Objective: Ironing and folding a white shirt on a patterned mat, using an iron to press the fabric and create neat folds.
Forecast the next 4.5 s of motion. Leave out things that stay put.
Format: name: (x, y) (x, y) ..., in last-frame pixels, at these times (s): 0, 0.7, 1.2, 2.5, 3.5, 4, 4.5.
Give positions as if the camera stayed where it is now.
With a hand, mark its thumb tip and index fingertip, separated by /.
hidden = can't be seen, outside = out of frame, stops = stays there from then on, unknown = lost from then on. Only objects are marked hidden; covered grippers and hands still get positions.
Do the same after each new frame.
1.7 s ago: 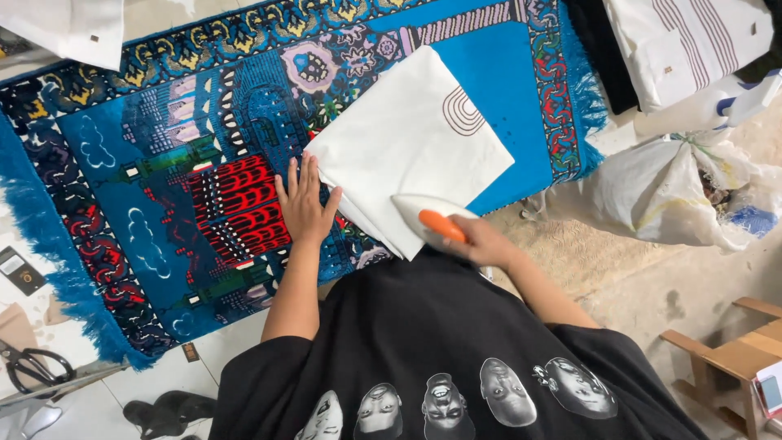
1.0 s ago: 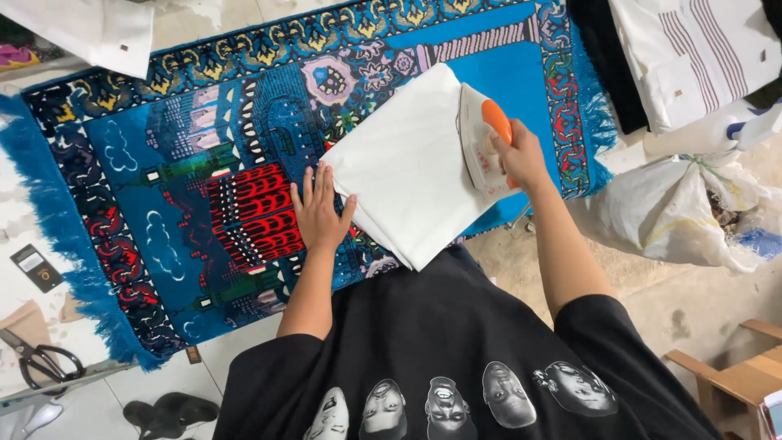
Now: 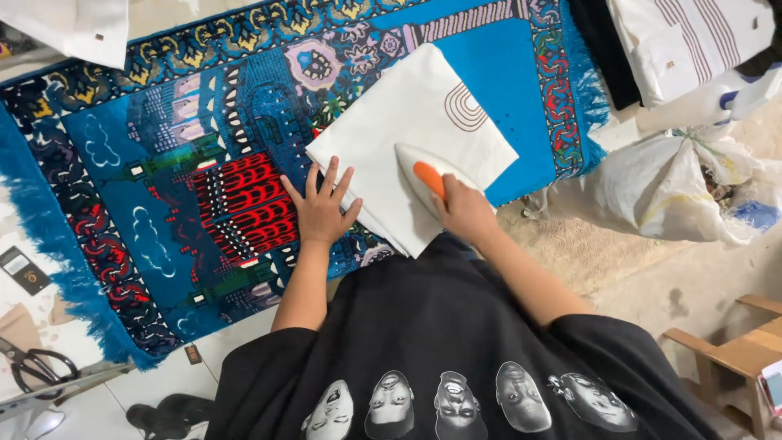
iron with orange handle: (434, 183) (431, 225) (454, 91) (441, 238) (608, 82) (603, 106) (610, 112)
left hand: (358, 198)/(353, 168) (333, 240)/(344, 236) (405, 248)/(395, 250) (369, 247)/(385, 241) (399, 212)/(388, 217) (402, 214)/(385, 208) (403, 190)/(389, 186)
right hand: (435, 200)/(445, 190) (427, 243)/(431, 230) (454, 68)/(462, 76) (452, 259)/(445, 243) (591, 96)/(605, 88) (573, 138)/(632, 123) (447, 206)/(424, 196)

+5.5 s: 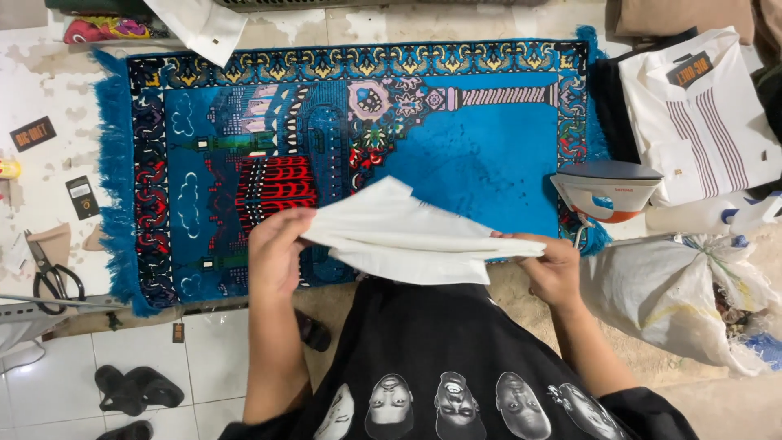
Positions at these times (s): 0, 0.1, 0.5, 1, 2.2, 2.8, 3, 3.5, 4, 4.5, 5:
white shirt with maroon stripes: (409, 238) (424, 240) (411, 191) (411, 190) (410, 189) (411, 191) (416, 190) (418, 185) (414, 187) stops
left hand: (306, 218)/(308, 208) (283, 231)/(296, 219) (326, 176)/(320, 176) (352, 256)/(337, 244) (378, 248)/(371, 222) (378, 252)/(347, 221) (368, 250)/(345, 238) (376, 264)/(368, 263) (369, 267)/(362, 265) stops
right hand: (507, 251)/(502, 239) (529, 223)/(528, 216) (490, 170)/(506, 168) (475, 243)/(486, 239) (474, 246)/(487, 233) (390, 224)/(390, 200) (367, 220)/(368, 211) (371, 201)/(376, 199) (357, 210)/(341, 203) (350, 216)/(346, 204) (368, 261)/(350, 241)

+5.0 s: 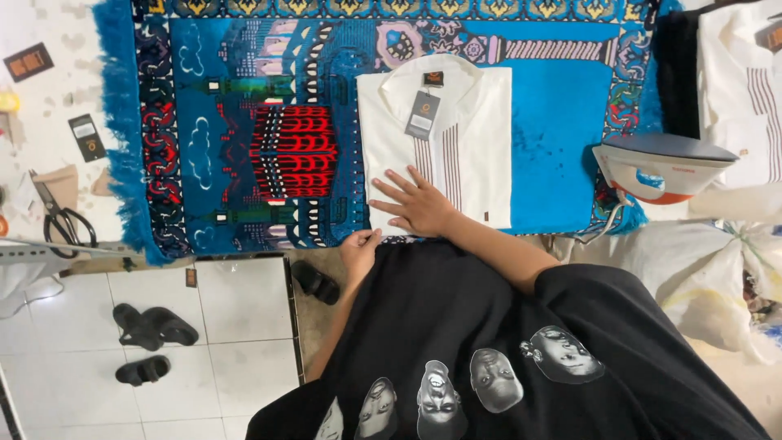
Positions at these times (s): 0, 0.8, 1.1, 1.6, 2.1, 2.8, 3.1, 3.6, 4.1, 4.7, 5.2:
white spray bottle with blue nozzle: (739, 204) (739, 204) (739, 204) (739, 204) (739, 204) (760, 201) (700, 306) (466, 289) (422, 272) (416, 283) (442, 298)
left hand: (382, 229)/(373, 230) (418, 198)/(413, 166) (422, 217)/(403, 171) (403, 228)/(390, 180) (399, 228)/(385, 192) (358, 221)/(352, 212) (354, 209)/(356, 203) (357, 203)/(343, 197) (337, 198)/(319, 175) (366, 108)/(371, 78) (376, 192)/(386, 157)
right hand: (386, 223)/(367, 201) (480, 202)/(498, 171) (491, 218)/(513, 191) (489, 286)/(490, 301) (714, 234)/(772, 241) outside (752, 315)/outside (473, 258)/(471, 243) (400, 261)/(405, 250) (393, 272)/(406, 260) (438, 278)/(451, 267)

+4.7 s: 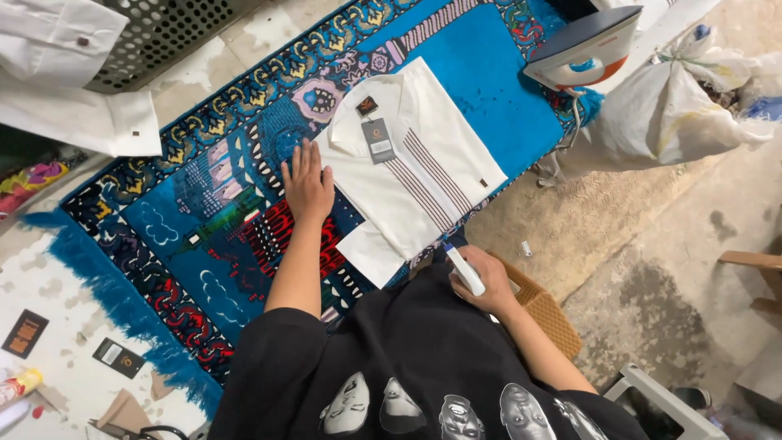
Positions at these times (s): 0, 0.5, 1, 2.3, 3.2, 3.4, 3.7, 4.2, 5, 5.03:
iron with orange handle: (585, 53) (585, 53) (585, 53) (585, 53) (585, 53) (585, 53) (588, 47) (477, 195) (365, 177) (364, 177)
white shirt with maroon stripes: (409, 163) (409, 163) (409, 163) (423, 155) (426, 156) (424, 157) (420, 159) (405, 163) (410, 146) (410, 146)
white spray bottle with blue nozzle: (467, 274) (494, 270) (493, 212) (597, 163) (641, 49) stops
left hand: (328, 167)/(314, 142) (385, 227)/(375, 194) (389, 227)/(369, 202) (384, 255)/(355, 259) (393, 251)/(383, 247) (394, 256)/(383, 249) (381, 259)/(370, 253) (348, 238)/(334, 224) (338, 122)/(337, 125) (338, 121)/(337, 124)
right hand: (448, 278)/(452, 262) (484, 257)/(487, 241) (484, 204)/(487, 188) (610, 141)/(614, 123) (672, 49)/(741, 40) (620, 87)/(659, 66) (582, 68)/(599, 51) (487, 209)/(489, 185) (367, 189)/(381, 181) (368, 190)/(382, 183)

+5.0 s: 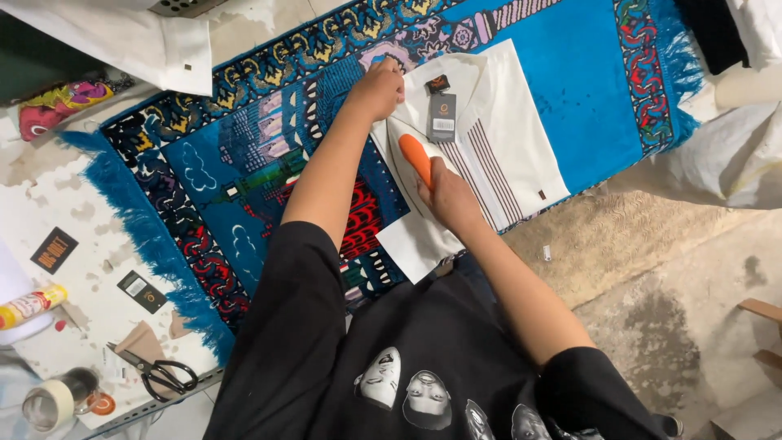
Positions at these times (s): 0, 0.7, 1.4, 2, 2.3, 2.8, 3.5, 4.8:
iron with orange handle: (418, 169) (410, 164) (393, 150) (455, 217) (447, 204) (429, 187) (423, 206) (448, 186)
left hand: (399, 97)/(398, 101) (370, 95)/(372, 79) (333, 217)/(321, 191) (336, 218)/(322, 190) (337, 219)/(323, 192) (336, 219)/(323, 192) (338, 225)/(325, 200) (348, 237)/(335, 212)
right hand: (419, 184)/(435, 179) (414, 183)/(429, 179) (399, 167)/(411, 161) (455, 235)/(470, 225) (446, 223)/(463, 219) (431, 210)/(445, 196) (427, 227)/(441, 213) (448, 199)/(460, 192)

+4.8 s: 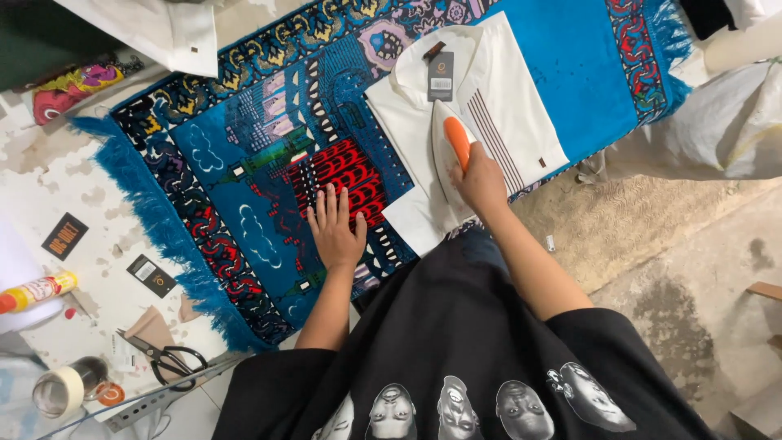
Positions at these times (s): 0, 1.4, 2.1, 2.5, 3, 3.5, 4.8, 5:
iron with orange handle: (456, 152) (459, 224) (410, 138) (476, 229) (545, 156) (521, 81) (553, 148) (529, 120)
left hand: (359, 212)/(345, 188) (359, 213)/(345, 189) (358, 213)/(345, 189) (361, 213)/(347, 189) (367, 205)/(356, 198) (428, 216)/(382, 209) (469, 213)/(434, 202) (480, 218)/(438, 195)
right hand: (456, 168)/(467, 160) (467, 251)/(476, 235) (413, 154)/(423, 141) (483, 251)/(492, 235) (557, 174)/(564, 160) (527, 90)/(537, 78) (565, 163)/(571, 151) (538, 131)/(543, 119)

